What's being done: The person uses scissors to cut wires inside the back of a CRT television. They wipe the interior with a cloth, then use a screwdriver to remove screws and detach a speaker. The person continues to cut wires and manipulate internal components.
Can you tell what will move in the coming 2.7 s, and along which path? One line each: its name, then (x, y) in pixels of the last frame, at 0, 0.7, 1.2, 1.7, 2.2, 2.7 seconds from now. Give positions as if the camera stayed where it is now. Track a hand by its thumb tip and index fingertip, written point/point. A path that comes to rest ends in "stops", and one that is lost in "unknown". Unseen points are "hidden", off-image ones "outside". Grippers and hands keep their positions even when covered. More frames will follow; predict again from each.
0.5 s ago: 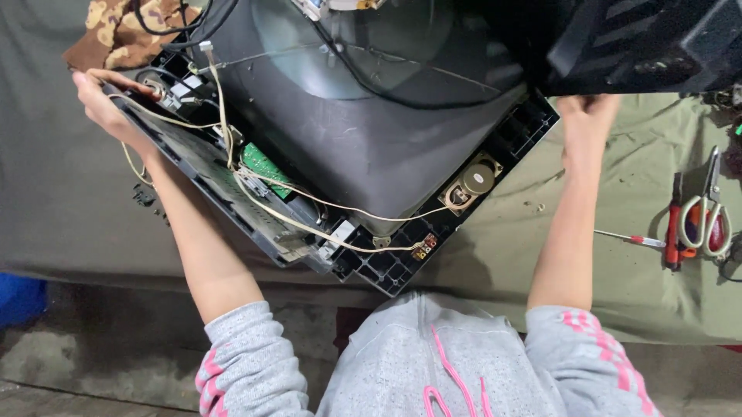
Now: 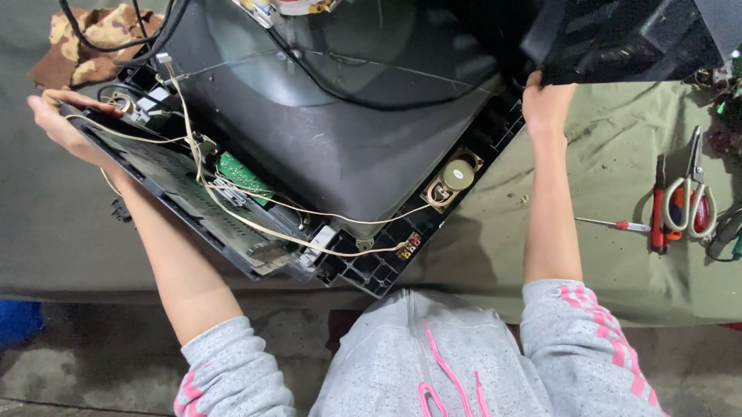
open CRT television: (315, 122) (312, 126) (302, 129) (298, 136) (303, 120) (304, 113)
black plastic TV back cover: (632, 38) (617, 28) (590, 9) stops
left hand: (36, 108)/(87, 106) (46, 97)/(107, 103) (19, 113)/(80, 106) (17, 119)/(75, 115) (30, 105)/(88, 111) (41, 112)/(96, 119)
right hand: (541, 70)/(554, 53) (560, 35)/(563, 26) (524, 107)/(559, 88) (470, 179)/(466, 177) (483, 170)/(478, 168) (493, 147)/(487, 148)

